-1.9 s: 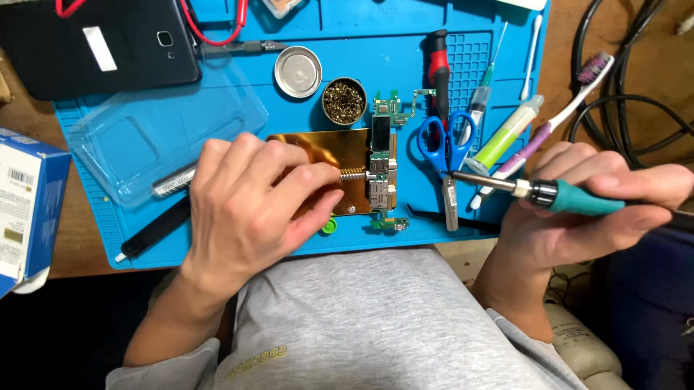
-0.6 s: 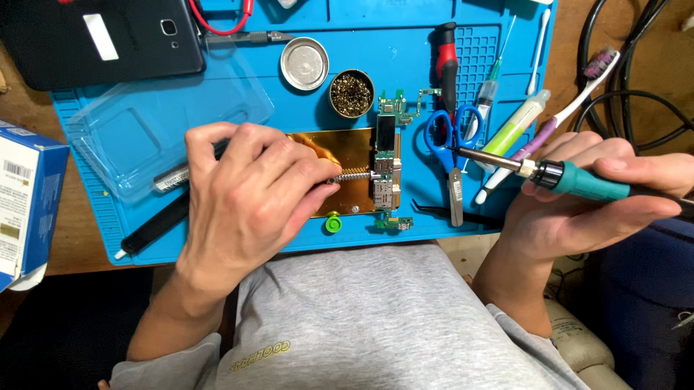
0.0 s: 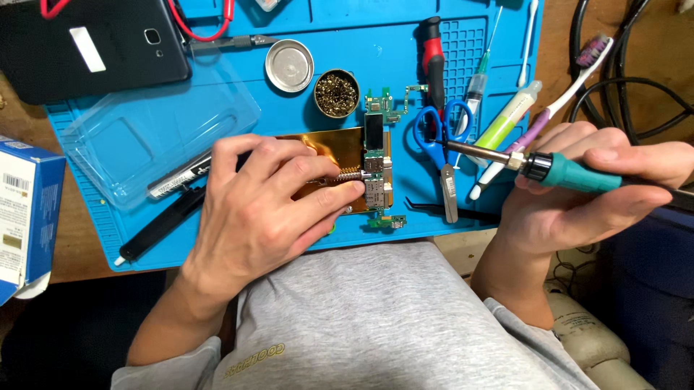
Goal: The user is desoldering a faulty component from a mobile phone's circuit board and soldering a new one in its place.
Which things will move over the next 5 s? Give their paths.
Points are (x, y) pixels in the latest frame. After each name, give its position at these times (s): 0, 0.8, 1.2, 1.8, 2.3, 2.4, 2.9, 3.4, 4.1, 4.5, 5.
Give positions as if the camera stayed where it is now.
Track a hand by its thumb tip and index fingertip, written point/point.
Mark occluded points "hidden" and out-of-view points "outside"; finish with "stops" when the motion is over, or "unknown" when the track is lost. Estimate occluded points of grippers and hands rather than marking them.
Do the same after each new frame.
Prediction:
soldering iron with teal grip: (577, 175) (574, 174) (574, 174) (580, 178) (590, 182) (589, 182) stops
left hand: (352, 194)/(356, 183) (355, 197)/(360, 194) (350, 203)/(372, 194) (381, 186)/(380, 201) (385, 191)/(387, 201) (384, 195)/(389, 202) (387, 201)/(381, 204) (385, 209)/(389, 197) (380, 199)/(388, 199) (386, 208)/(385, 197) (388, 208)/(386, 195)
right hand: (652, 201)/(554, 177) (651, 197)/(603, 161) (649, 196)/(561, 173) (661, 193)/(610, 160) (679, 201)/(619, 161) (678, 199)/(618, 162) (673, 201)/(614, 162) stops

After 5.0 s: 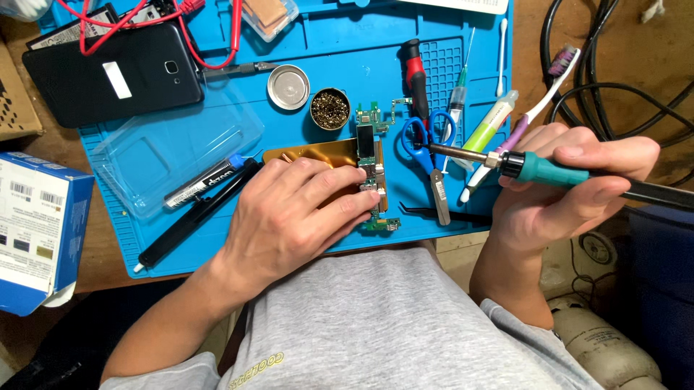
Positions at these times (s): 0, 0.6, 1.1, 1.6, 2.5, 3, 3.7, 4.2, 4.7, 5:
soldering iron with teal grip: (547, 171) (555, 173) (555, 172) (550, 173) (548, 176) (547, 175) (524, 177) (421, 248) (370, 265) (375, 285)
round tin of brass wool: (330, 109) (330, 109) (330, 109) (330, 109) (330, 109) (330, 109) (334, 146) (298, 214) (279, 216) (290, 225)
left hand: (377, 205)/(374, 193) (344, 182)/(333, 178) (332, 183)/(313, 183) (326, 178)/(314, 187) (353, 246)/(326, 218) (326, 156)/(307, 94) (326, 173)/(307, 133) (274, 259)/(311, 202) (249, 261)/(294, 209) (267, 276)/(299, 225)
right hand: (618, 181)/(572, 154) (630, 185)/(584, 155) (625, 184)/(580, 155) (621, 184)/(577, 155) (619, 194)/(574, 161) (621, 192)/(575, 158) (572, 202)/(547, 162) (461, 277)/(440, 228) (395, 297)/(380, 256) (406, 323)/(384, 271)

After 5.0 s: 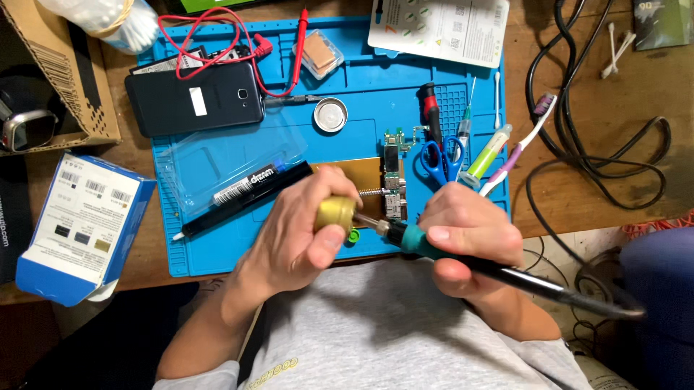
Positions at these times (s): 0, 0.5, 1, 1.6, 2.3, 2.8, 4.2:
soldering iron with teal grip: (421, 242) (414, 250) (448, 217) (475, 222) (495, 232) (491, 233) (500, 210)
round tin of brass wool: (336, 214) (332, 210) (343, 223) (348, 216) (362, 212) (364, 213) (367, 197)
left hand: (339, 230)/(350, 208) (340, 224)/(350, 197) (335, 221)/(364, 215) (337, 217)/(372, 202) (352, 228)/(373, 187) (359, 229)/(372, 188) (372, 213)/(365, 179)
right hand: (447, 268)/(427, 232) (442, 287)/(427, 250) (489, 227)/(466, 199) (520, 230)/(495, 205) (550, 241)/(521, 215) (544, 243)/(520, 218) (549, 223)/(523, 195)

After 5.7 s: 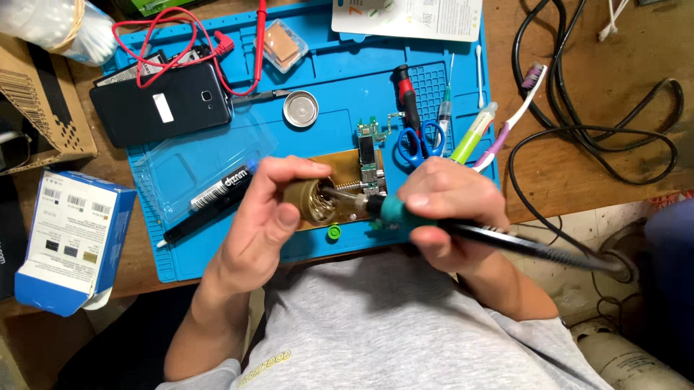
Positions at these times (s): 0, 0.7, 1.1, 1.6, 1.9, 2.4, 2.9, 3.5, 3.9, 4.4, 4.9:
soldering iron with teal grip: (401, 212) (447, 217) (414, 221) (432, 190) (524, 154) (568, 137) (570, 129) (531, 141) (506, 148) (501, 152) (537, 135)
round tin of brass wool: (311, 200) (330, 197) (318, 190) (323, 179) (302, 154) (362, 92) (356, 86) stops
clear plastic blister tray: (201, 168) (201, 168) (201, 168) (201, 168) (201, 168) (201, 168) (201, 168) (201, 168) (201, 168) (166, 151) (169, 147)
black desoldering pump: (214, 213) (214, 213) (214, 213) (214, 213) (214, 213) hidden hidden (224, 192) (212, 199) (228, 184) (216, 180)
left hand: (286, 211)/(319, 173) (315, 212)/(322, 189) (304, 207)/(310, 179) (325, 198)/(320, 176) (308, 179)/(287, 117) (360, 114)/(376, 49) (358, 106)/(348, 66) (267, 166)/(238, 187) (238, 175)/(227, 170) (242, 180)/(237, 158) (222, 174)/(225, 154)
right hand: (424, 235)/(408, 202) (489, 232)/(460, 203) (439, 249)/(418, 217) (470, 203)/(445, 171) (580, 156)/(536, 140) (612, 150)/(586, 115) (564, 143)/(580, 116) (539, 154)/(545, 130) (519, 152)/(522, 137) (512, 153)/(519, 135) (548, 140)/(556, 126)

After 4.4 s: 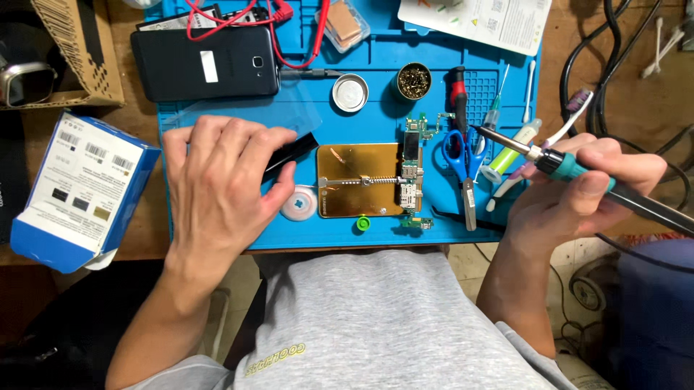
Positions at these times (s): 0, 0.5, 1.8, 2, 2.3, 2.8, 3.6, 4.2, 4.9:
soldering iron with teal grip: (575, 171) (610, 160) (618, 186) (614, 178) (606, 170) (602, 169) (598, 169) (595, 170) (601, 169)
solder wire tube with blue cap: (290, 135) (290, 135) (290, 135) (290, 135) (290, 135) (290, 135) (259, 92) (262, 108) (264, 104)
clear plastic blister tray: (239, 114) (249, 110) (309, 113) (313, 112) (269, 101) (256, 100) (266, 84) (257, 86) (260, 80)
black desoldering pump: (271, 160) (258, 153) (276, 168) stops
black smartphone with white sticker: (206, 64) (206, 64) (206, 64) (206, 64) (206, 64) (206, 64) (211, 47) (216, 43) (226, 36)
left hand: (286, 158)/(289, 134) (268, 148)/(276, 128) (284, 153)/(275, 160) (287, 148)/(290, 141) (275, 152)/(282, 119) (278, 142)/(282, 112) (280, 129)/(277, 101) (275, 117)/(270, 104) (282, 114)/(274, 106)
right hand: (596, 174)/(591, 157) (629, 167)/(628, 154) (645, 188)/(620, 176) (641, 181)/(620, 172) (632, 171)/(617, 164) (625, 169)/(611, 162) (621, 173)/(611, 166) (620, 177)/(609, 172) (621, 171)/(609, 168)

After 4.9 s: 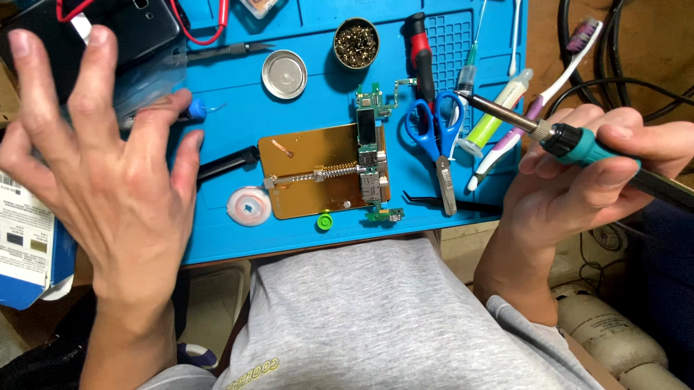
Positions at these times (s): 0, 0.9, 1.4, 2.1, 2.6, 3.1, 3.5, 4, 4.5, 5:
soldering iron with teal grip: (596, 152) (599, 159) (591, 157) (438, 202) (437, 195) (456, 192) (407, 204) (416, 198) (533, 173) (544, 179)
solder wire tube with blue cap: (157, 115) (263, 177) (264, 180) (327, 213) hidden hidden hidden hidden hidden (294, 201)
clear plastic blister tray: (136, 87) (139, 128) stops
black smartphone with white sticker: (87, 30) (94, 50) stops
left hand: (199, 116)/(180, 110) (265, 192)/(262, 152) (301, 155)/(295, 169) (361, 227)/(367, 214) (364, 216)/(364, 213) (349, 207)/(345, 212) (352, 206)/(347, 218) (345, 204)/(341, 214) (320, 177)/(326, 194) (322, 154)/(330, 172)
right hand: (622, 159)/(609, 146) (626, 176)/(606, 158) (620, 173)/(556, 163) (386, 219)/(417, 228) (387, 204)/(421, 224) (394, 214)/(444, 222) (368, 213)/(393, 229) (366, 221)/(399, 226) (512, 207)/(509, 185) (568, 203)/(544, 173)

